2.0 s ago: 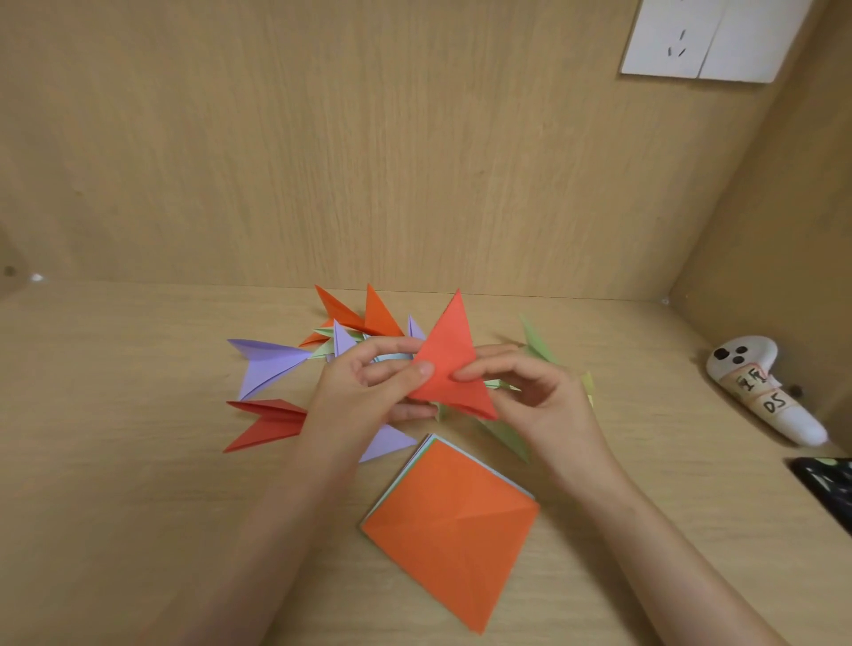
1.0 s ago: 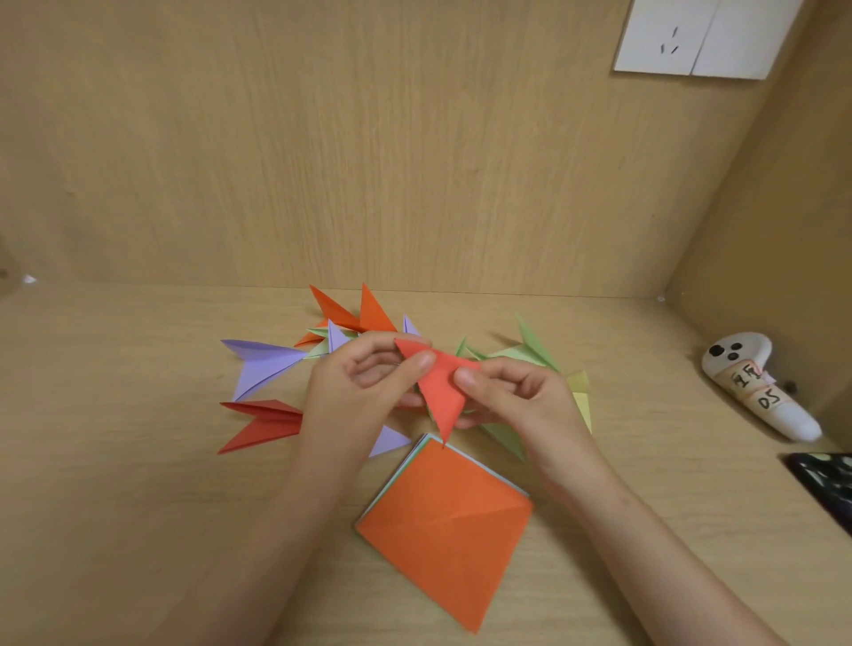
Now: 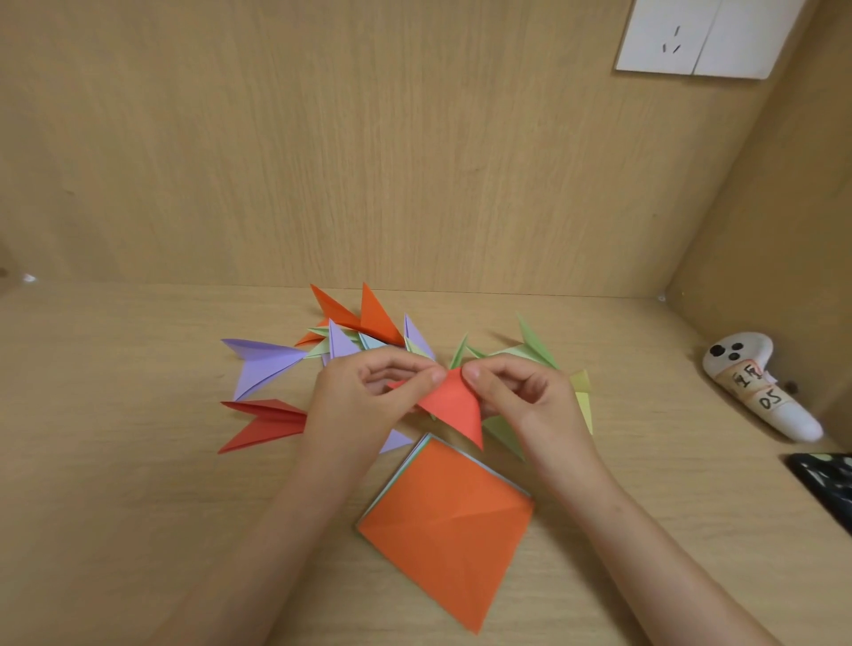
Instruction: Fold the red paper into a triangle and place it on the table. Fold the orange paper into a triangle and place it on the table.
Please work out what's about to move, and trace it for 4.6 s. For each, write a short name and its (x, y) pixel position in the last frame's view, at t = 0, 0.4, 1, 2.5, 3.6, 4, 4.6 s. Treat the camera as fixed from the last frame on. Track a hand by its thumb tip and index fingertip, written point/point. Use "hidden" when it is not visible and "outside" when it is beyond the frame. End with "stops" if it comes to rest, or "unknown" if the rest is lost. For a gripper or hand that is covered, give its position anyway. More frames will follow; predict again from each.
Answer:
red paper: (453, 402) (445, 393) (421, 400) (390, 421) stops
orange paper: (446, 522) (446, 522) (446, 522) (437, 465) (429, 364) (462, 392) (450, 417)
left hand: (441, 375)/(442, 373) (436, 369)/(439, 365) (432, 361)/(431, 364) (449, 368)/(455, 359) (400, 347)/(410, 341) (456, 375)/(449, 362) (449, 375)/(450, 358)
right hand: (463, 372)/(452, 379) (456, 377)/(450, 381) (442, 392)/(440, 414) (453, 402)/(471, 395) (444, 389)/(442, 387) (461, 378)/(477, 360) (457, 387)/(460, 383)

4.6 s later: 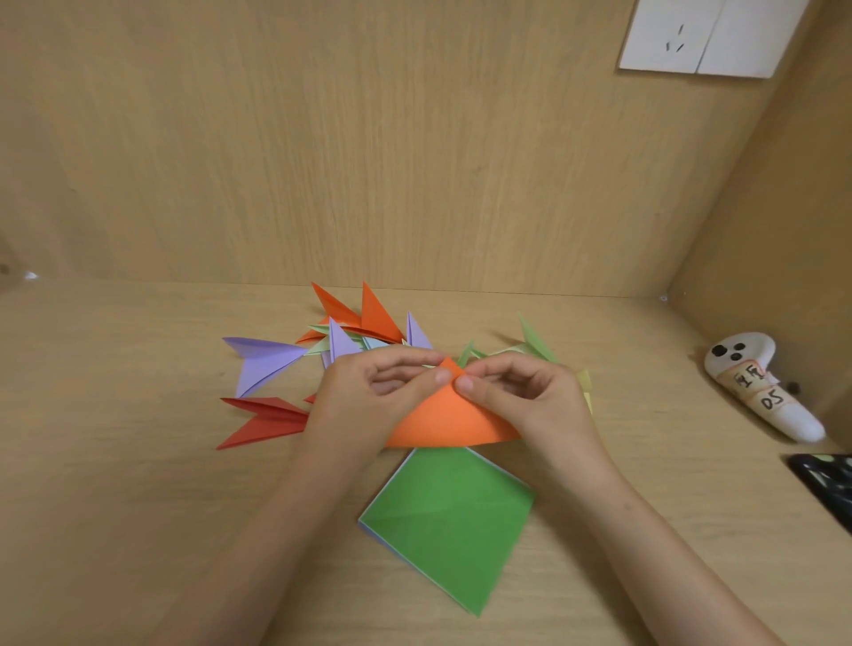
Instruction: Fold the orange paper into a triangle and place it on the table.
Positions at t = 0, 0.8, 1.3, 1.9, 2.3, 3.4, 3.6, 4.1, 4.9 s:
orange paper: (451, 416) (443, 376) (450, 372) (443, 363) (431, 377) (361, 349) (384, 357) (428, 379) (414, 420)
left hand: (450, 374)/(451, 357) (420, 344)/(420, 343) (422, 345)/(419, 351) (426, 354)/(418, 351) (445, 380)/(428, 343) (371, 315)/(344, 288) (398, 329)/(371, 297) (450, 365)/(430, 324) (413, 333)/(376, 291)
right hand: (459, 386)/(461, 382) (448, 394)/(438, 395) (460, 378)/(453, 391) (463, 376)/(452, 384) (445, 390)/(449, 399) (426, 432)/(428, 446) (458, 371)/(459, 385) (451, 387)/(456, 387) (434, 404)/(443, 410)

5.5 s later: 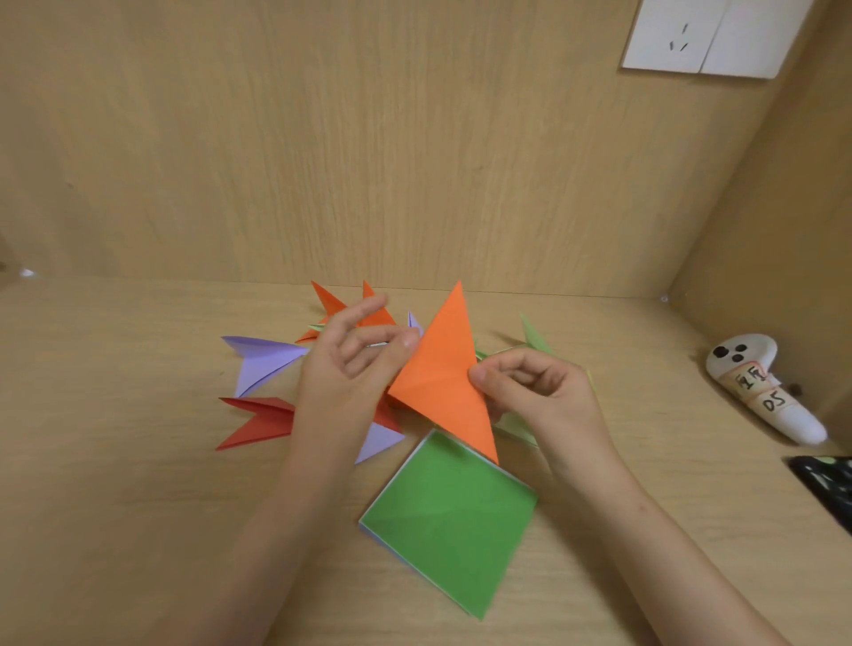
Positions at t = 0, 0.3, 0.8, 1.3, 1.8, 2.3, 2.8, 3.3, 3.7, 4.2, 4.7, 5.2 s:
orange paper: (446, 377) (447, 373) (451, 351) (461, 365) (448, 382) (454, 394) (463, 399) (463, 389) (463, 403) (460, 400) (448, 405) (439, 415)
left hand: (415, 335)/(395, 296) (434, 365)/(432, 339) (441, 365)/(450, 349) (439, 343)/(464, 359) (440, 361)/(435, 346) (441, 363)/(434, 348) (446, 367)/(443, 349) (433, 352)/(437, 346) (454, 378)/(452, 365) (445, 373)/(447, 371) (451, 371)/(450, 377) (451, 368)/(449, 380)
right hand: (470, 374)/(473, 378) (475, 368)/(474, 368) (471, 369)/(465, 367) (482, 366)/(481, 350) (464, 383)/(455, 384) (467, 380)/(453, 382) (465, 377)/(465, 382) (474, 373)/(469, 372) (468, 381)/(465, 382) (464, 387)/(464, 389) (456, 392)/(449, 399) (449, 391)/(448, 408)

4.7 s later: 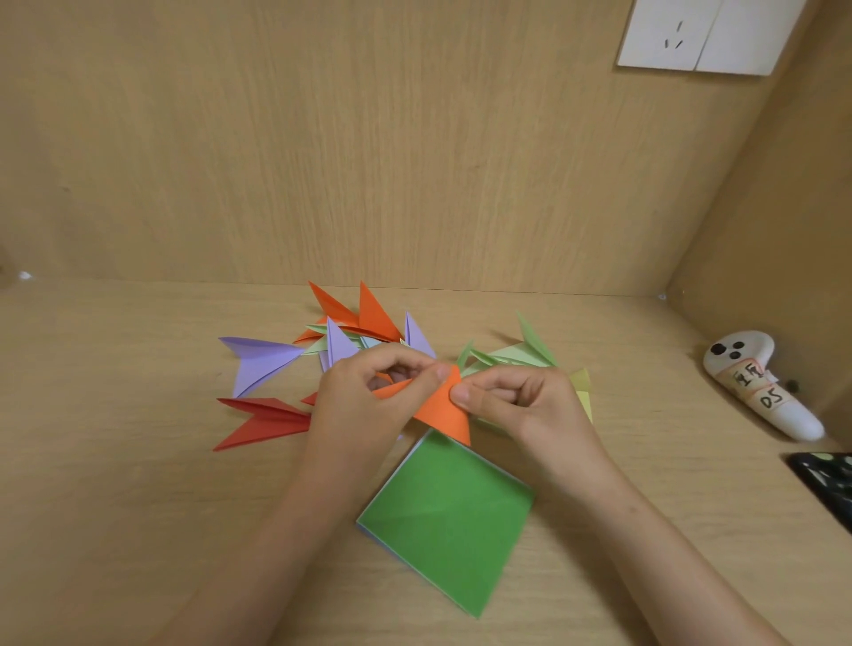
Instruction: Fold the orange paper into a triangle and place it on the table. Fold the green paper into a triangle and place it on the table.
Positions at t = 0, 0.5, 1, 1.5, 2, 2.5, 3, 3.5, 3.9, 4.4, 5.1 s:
orange paper: (441, 404) (431, 414) (424, 398) (374, 365) (384, 401) (393, 421) stops
green paper: (446, 517) (446, 517) (446, 517) (446, 517) (455, 523) (452, 488) (447, 413) (430, 362) (454, 350) (450, 391) (439, 402)
left hand: (447, 370)/(446, 376) (448, 367)/(445, 379) (426, 358)/(426, 370) (367, 321)/(371, 333) (397, 377)/(384, 374) (410, 354)/(410, 350) (435, 378)/(432, 361) (403, 345)/(395, 329) (411, 339)/(426, 341) (448, 368)/(447, 344) (442, 368)/(442, 362)
right hand: (452, 392)/(446, 398) (446, 391)/(444, 407) (443, 391)/(442, 418) (460, 379)/(471, 415) (426, 494)/(429, 445) (432, 438)/(438, 435) (472, 361)/(463, 348) (442, 416)/(422, 367) (467, 374)/(477, 370) (456, 386)/(475, 360) (450, 395)/(458, 373)

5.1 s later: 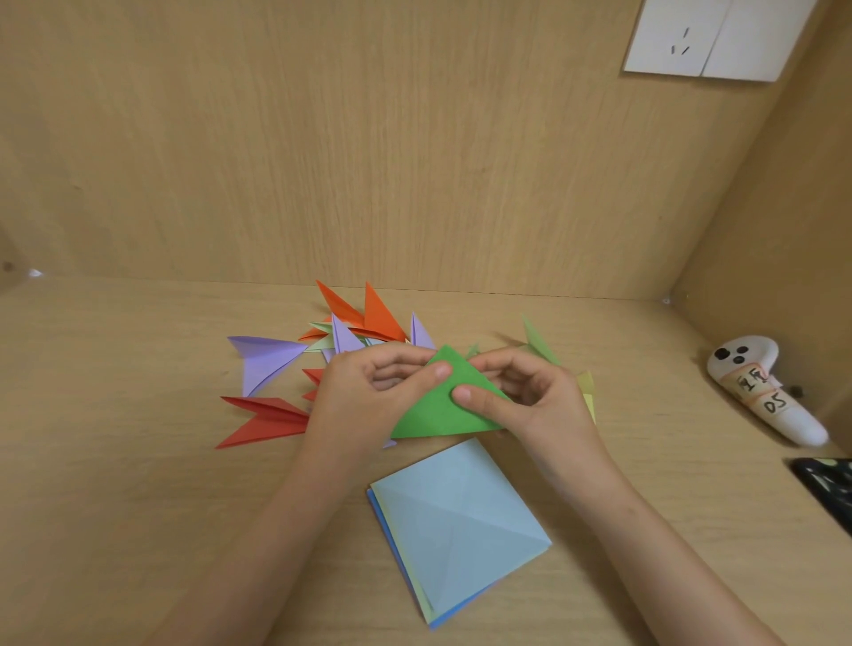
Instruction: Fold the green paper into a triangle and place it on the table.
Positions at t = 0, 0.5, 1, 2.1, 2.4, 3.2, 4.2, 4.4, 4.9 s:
green paper: (446, 402) (441, 373) (451, 367) (445, 375) (440, 391) (399, 364) (429, 376) (431, 375) (433, 390)
left hand: (448, 369)/(448, 363) (425, 342)/(429, 349) (425, 347)/(422, 356) (445, 364)/(439, 363) (458, 385)/(449, 352) (415, 333)/(377, 283) (452, 364)/(415, 307) (457, 367)/(423, 311) (463, 373)/(424, 311)
right hand: (455, 395)/(464, 374) (442, 397)/(444, 406) (461, 382)/(467, 397) (461, 387)/(459, 394) (450, 400)/(458, 408) (437, 415)/(443, 418) (468, 384)/(457, 378) (464, 385)/(458, 383) (453, 391)/(455, 391)

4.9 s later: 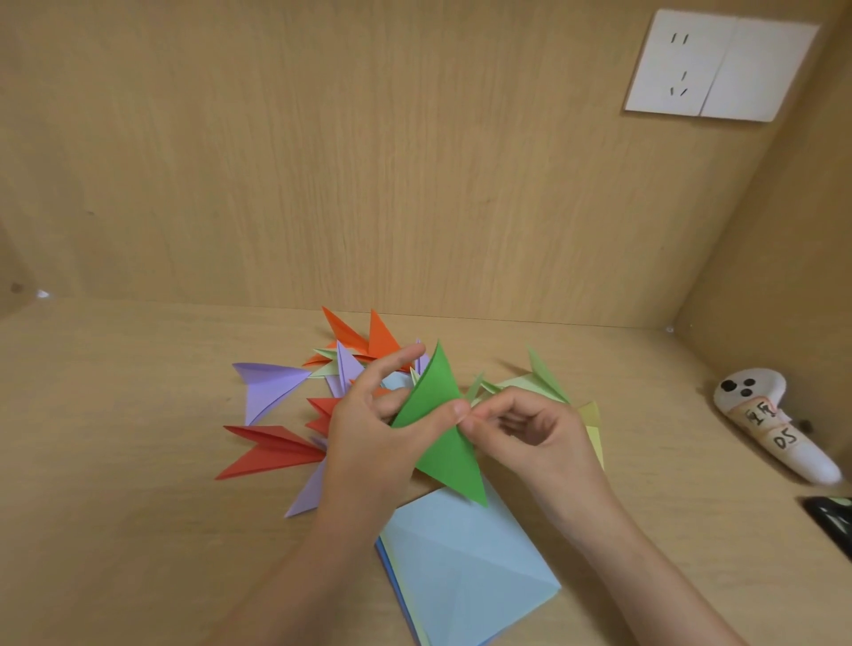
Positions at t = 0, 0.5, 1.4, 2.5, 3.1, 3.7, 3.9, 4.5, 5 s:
green paper: (441, 426) (435, 450) (457, 409) (468, 379) (473, 400) (463, 417) (468, 422) (469, 426) (472, 431)
left hand: (469, 406)/(431, 343) (449, 382)/(397, 322) (455, 394)/(434, 345) (442, 396)/(456, 385) (451, 383)/(460, 364) (451, 396)/(451, 380) (450, 391)/(453, 373) (453, 398)/(456, 381) (456, 403)/(459, 399)
right hand: (460, 425)/(462, 426) (456, 436)/(460, 441) (479, 408)/(480, 412) (481, 414)/(486, 399) (496, 403)/(490, 378) (486, 403)/(475, 403) (488, 402)/(475, 402) (481, 400)/(472, 403) (479, 406)/(476, 404)

